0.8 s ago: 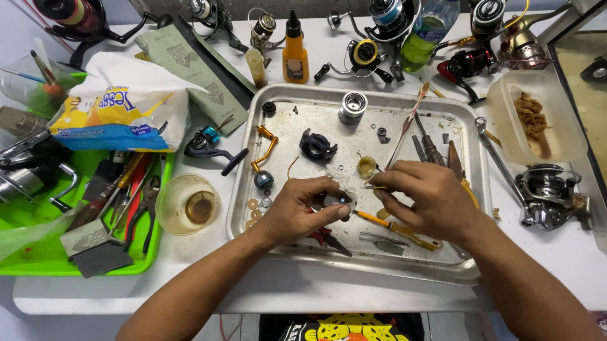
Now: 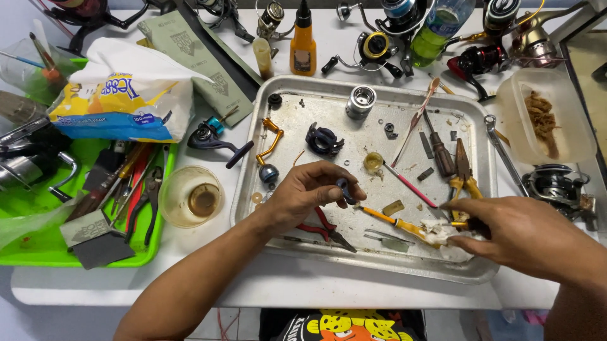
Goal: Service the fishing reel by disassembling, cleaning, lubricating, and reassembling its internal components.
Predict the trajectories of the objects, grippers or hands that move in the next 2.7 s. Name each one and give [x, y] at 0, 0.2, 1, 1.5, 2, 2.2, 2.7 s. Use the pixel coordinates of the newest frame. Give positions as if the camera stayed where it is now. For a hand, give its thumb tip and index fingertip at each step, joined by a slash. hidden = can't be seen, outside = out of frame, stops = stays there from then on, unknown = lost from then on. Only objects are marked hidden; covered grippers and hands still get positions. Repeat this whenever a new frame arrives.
small dark blue reel part: [347, 192] [345, 194] [340, 193] [346, 193] [346, 197] [342, 201] [336, 213]
black-handled screwdriver with gold tip: [474, 225] [464, 201] [380, 204] [387, 198] [390, 195] [387, 193] [384, 199]
left hand: [339, 193]/[352, 181] [341, 195]/[352, 183] [343, 206]/[351, 187] [346, 204]/[353, 185] [340, 197]/[344, 189] [335, 197]/[344, 192] [329, 205]/[345, 213]
right hand: [453, 242]/[447, 210] [450, 218]/[441, 186] [374, 210]/[365, 196] [385, 207]/[366, 194] [381, 191]/[370, 188] [379, 190]/[365, 190] [374, 199]/[363, 200]

